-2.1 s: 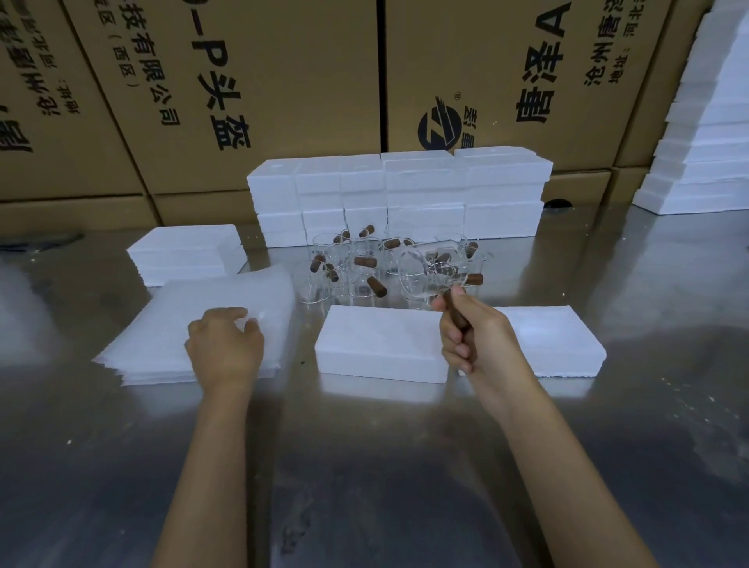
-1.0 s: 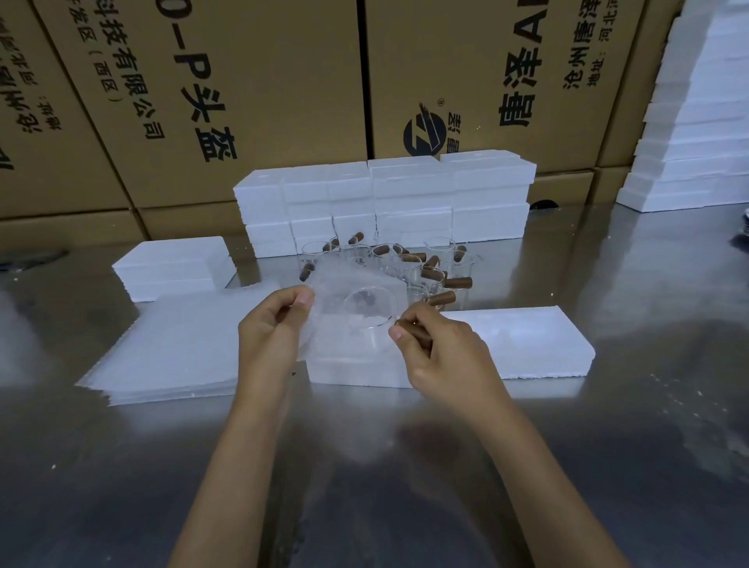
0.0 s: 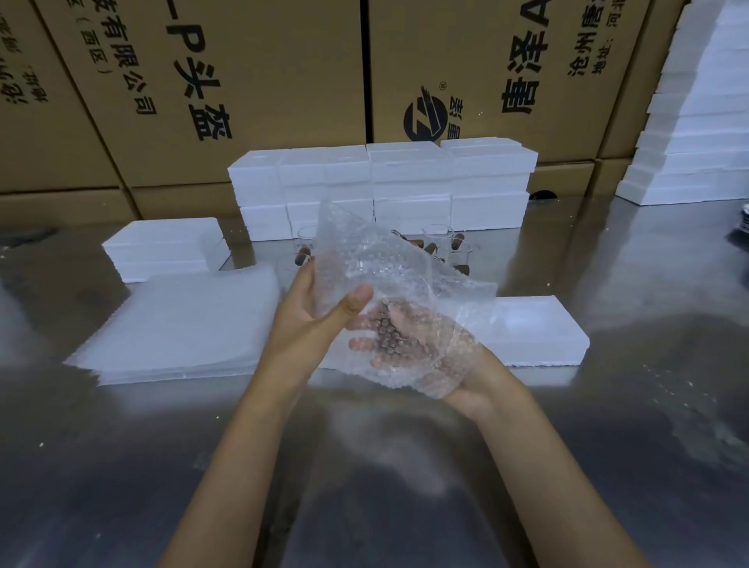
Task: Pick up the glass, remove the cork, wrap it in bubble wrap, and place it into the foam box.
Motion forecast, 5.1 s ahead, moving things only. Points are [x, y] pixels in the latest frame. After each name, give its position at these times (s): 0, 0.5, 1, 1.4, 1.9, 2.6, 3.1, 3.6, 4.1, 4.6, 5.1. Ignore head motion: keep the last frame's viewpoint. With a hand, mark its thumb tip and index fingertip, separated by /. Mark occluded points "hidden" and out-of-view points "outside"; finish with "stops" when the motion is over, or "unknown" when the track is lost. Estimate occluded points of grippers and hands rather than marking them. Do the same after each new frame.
glass cup with wooden handle: [380, 293] [371, 297] [342, 300] [317, 291] [397, 300] [414, 331] [425, 376] [423, 387] [421, 389] [413, 383] [436, 353]
bubble wrap pouch: [398, 299] [406, 315] [389, 314] [344, 265] [418, 256] [446, 286] [433, 346] [423, 383] [422, 385] [413, 379] [440, 351]
left hand: [372, 292]/[347, 254] [392, 292]/[358, 264] [372, 281]/[327, 264] [284, 259]/[313, 251] [378, 304]/[361, 274] [418, 349]/[405, 299] [452, 399]/[443, 337] [411, 366]/[421, 370] [419, 378]/[423, 397] [438, 406]/[427, 363] [454, 386]/[430, 338]
right hand: [394, 315]/[373, 308] [387, 347]/[374, 371] [402, 345]/[387, 332] [387, 338]/[385, 322] [424, 279]/[424, 284] [482, 310]/[475, 314] [430, 358]/[433, 343] [451, 356]/[437, 343] [451, 362]/[423, 372] [447, 368]/[418, 357] [479, 351]/[469, 335]

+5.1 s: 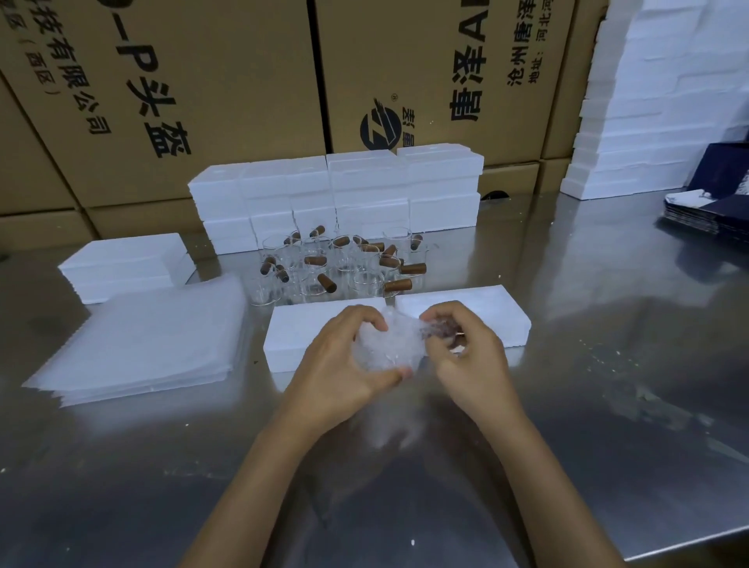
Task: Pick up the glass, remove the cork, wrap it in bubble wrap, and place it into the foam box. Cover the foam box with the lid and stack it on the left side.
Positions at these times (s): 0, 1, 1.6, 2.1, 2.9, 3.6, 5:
glass cup with wooden handle: [392, 343] [440, 310] [426, 315] [393, 324] hidden hidden hidden
bubble wrap pouch: [396, 341] [442, 308] [428, 313] [396, 322] hidden hidden hidden
white foam box base: [466, 317] [466, 317] [445, 330] [407, 341] [420, 351] [414, 352] [21, 324]
white foam box lid: [322, 333] [322, 333] [330, 335] [352, 275] [419, 311] [411, 312] [5, 291]
left hand: [409, 370]/[385, 330] [441, 314]/[422, 278] [340, 372]/[323, 299] [373, 309]/[335, 242] [435, 345]/[411, 279] [381, 298]/[365, 323] outside
right hand: [431, 338]/[420, 324] [469, 309]/[461, 287] [463, 317]/[449, 292] [424, 323]/[423, 297] [453, 299]/[452, 284] [450, 299]/[441, 304] [279, 291]/[277, 301]

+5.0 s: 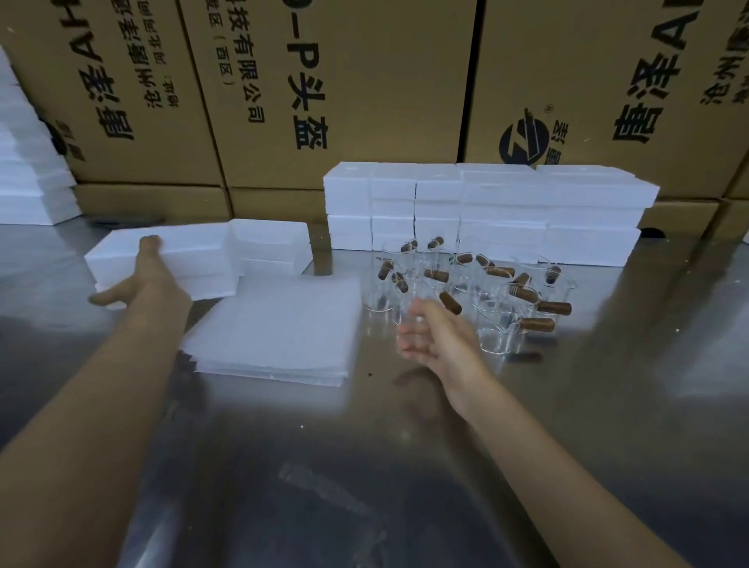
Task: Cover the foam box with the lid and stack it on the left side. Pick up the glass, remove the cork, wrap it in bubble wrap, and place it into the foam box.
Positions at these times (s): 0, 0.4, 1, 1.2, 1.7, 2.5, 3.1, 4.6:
white foam box base: [167, 281] [189, 277] [215, 272] stops
white foam box lid: [161, 251] [185, 249] [213, 246] stops
white foam box base: [594, 215] [594, 215] [594, 215] [594, 215] [594, 215] [594, 215] [594, 215] [636, 268]
white foam box lid: [600, 190] [600, 190] [600, 190] [600, 190] [600, 190] [600, 190] [600, 190] [666, 228]
closed white foam box: [588, 246] [588, 246] [588, 246] [588, 246] [588, 246] [588, 246] [587, 244] [636, 302]
right hand: [411, 305]/[405, 315] [412, 317]/[399, 332] [412, 318]/[400, 332] [414, 319]/[400, 332] [423, 341]/[409, 348] [631, 280]/[665, 267] [617, 255]/[618, 239] [685, 298]/[729, 265]

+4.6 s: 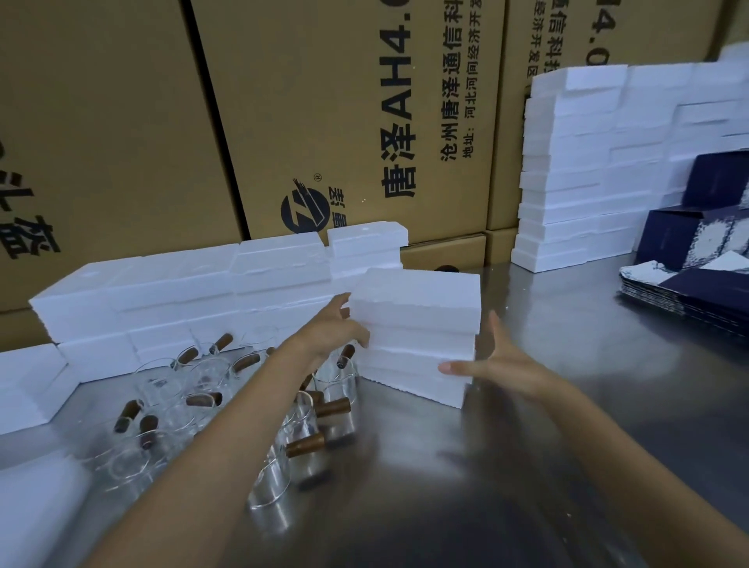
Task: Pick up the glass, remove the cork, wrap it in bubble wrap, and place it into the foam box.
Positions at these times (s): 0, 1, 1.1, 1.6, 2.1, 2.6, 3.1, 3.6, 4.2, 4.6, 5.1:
white foam box base: [414, 330] outside outside outside stops
white foam box lid: [415, 295] outside outside [392, 439] [420, 435] [380, 465] [383, 497] stops
closed white foam box: [412, 375] [416, 356] stops
glass cup with wooden handle: [264, 471] [264, 471] [264, 471] [264, 471] [264, 471] [264, 471] [262, 469] [158, 485] [168, 515] [194, 536] [178, 509]
left hand: [366, 346]/[360, 302] outside/[251, 537] [224, 557]/[235, 529] [331, 438]/[336, 437] [362, 450]/[356, 415] [201, 502]/[223, 486] [155, 554]/[168, 546] outside/[127, 437] [180, 553]/[77, 472] outside/[123, 474] outside/[104, 488]
right hand: [440, 370]/[481, 311] outside/[348, 523] outside/[344, 535] [419, 442]/[460, 403] [455, 431]/[488, 429] [411, 465]/[424, 433] [299, 479]/[291, 457] [186, 508]/[171, 499] outside/[178, 487] outside/[133, 548] [160, 549]/[200, 492]

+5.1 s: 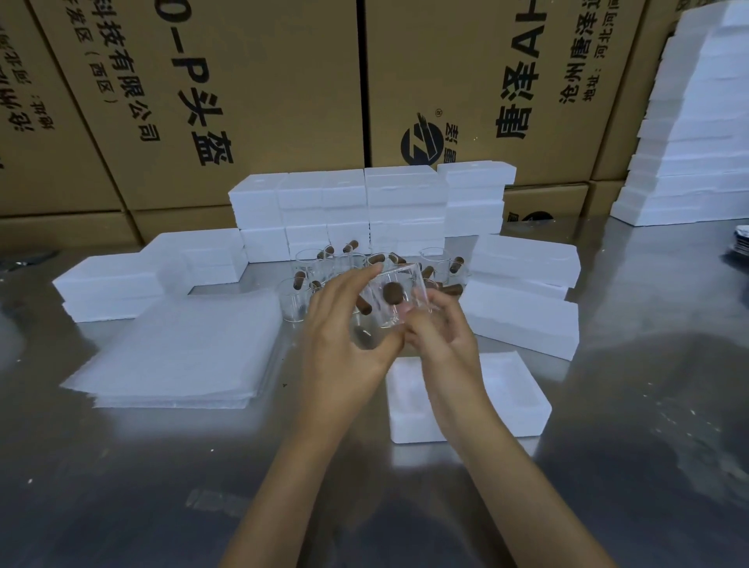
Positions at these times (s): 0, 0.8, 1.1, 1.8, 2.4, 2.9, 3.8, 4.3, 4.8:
glass cup with wooden handle: [399, 296] [409, 297] [395, 302] [383, 302] [404, 291] [404, 269] hidden hidden [360, 316]
bubble wrap pouch: hidden hidden hidden [184, 346] [183, 341] [309, 318] [436, 340] [424, 342] [391, 337]
left hand: [405, 321]/[379, 263] [417, 348]/[386, 275] [394, 331]/[375, 277] [357, 294]/[364, 287] [208, 347]/[218, 342] [309, 315]/[311, 316] [397, 322]/[410, 314] [355, 277]/[366, 277] [355, 282]/[329, 268]
right hand: [402, 305]/[407, 293] [447, 295]/[440, 298] [431, 304]/[425, 299] [415, 313]/[399, 339] [430, 307]/[411, 323] [419, 302]/[401, 311] unknown

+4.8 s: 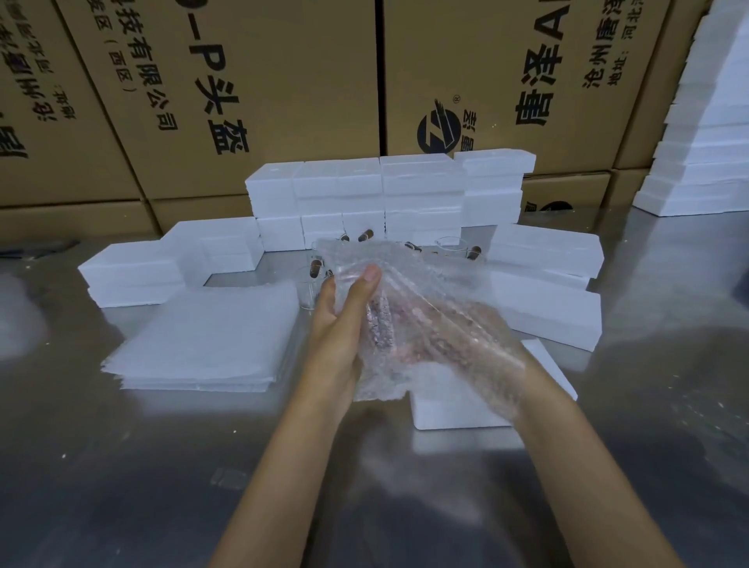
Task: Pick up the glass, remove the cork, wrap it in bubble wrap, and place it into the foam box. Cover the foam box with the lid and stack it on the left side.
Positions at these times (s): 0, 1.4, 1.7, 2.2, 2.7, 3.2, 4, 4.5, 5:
white foam box base: [489, 386] [489, 386] [489, 386] [489, 386] [489, 386] [489, 386] [489, 386] [434, 383] [439, 385]
glass cup with wooden handle: [380, 302] [353, 341] [346, 352] [351, 360] [345, 364] [341, 366] [404, 319] [409, 351] [409, 351]
bubble wrap pouch: [415, 322] [369, 303] [351, 326] [350, 342] [342, 362] [339, 363] [411, 316] [418, 351] [418, 350]
left hand: [379, 267]/[349, 255] [363, 360]/[346, 315] [362, 376]/[367, 323] [333, 342]/[339, 348] [338, 346]/[343, 356] [343, 353]/[354, 340] [424, 351]/[400, 292] [420, 376]/[408, 318] [428, 348]/[414, 331]
right hand: [426, 322]/[408, 315] [404, 302]/[401, 291] [363, 330]/[360, 329] [382, 327]/[365, 299] [373, 349]/[345, 343] [359, 371]/[340, 347] [453, 305]/[442, 295] [458, 418]/[450, 332] [461, 345]/[463, 314]

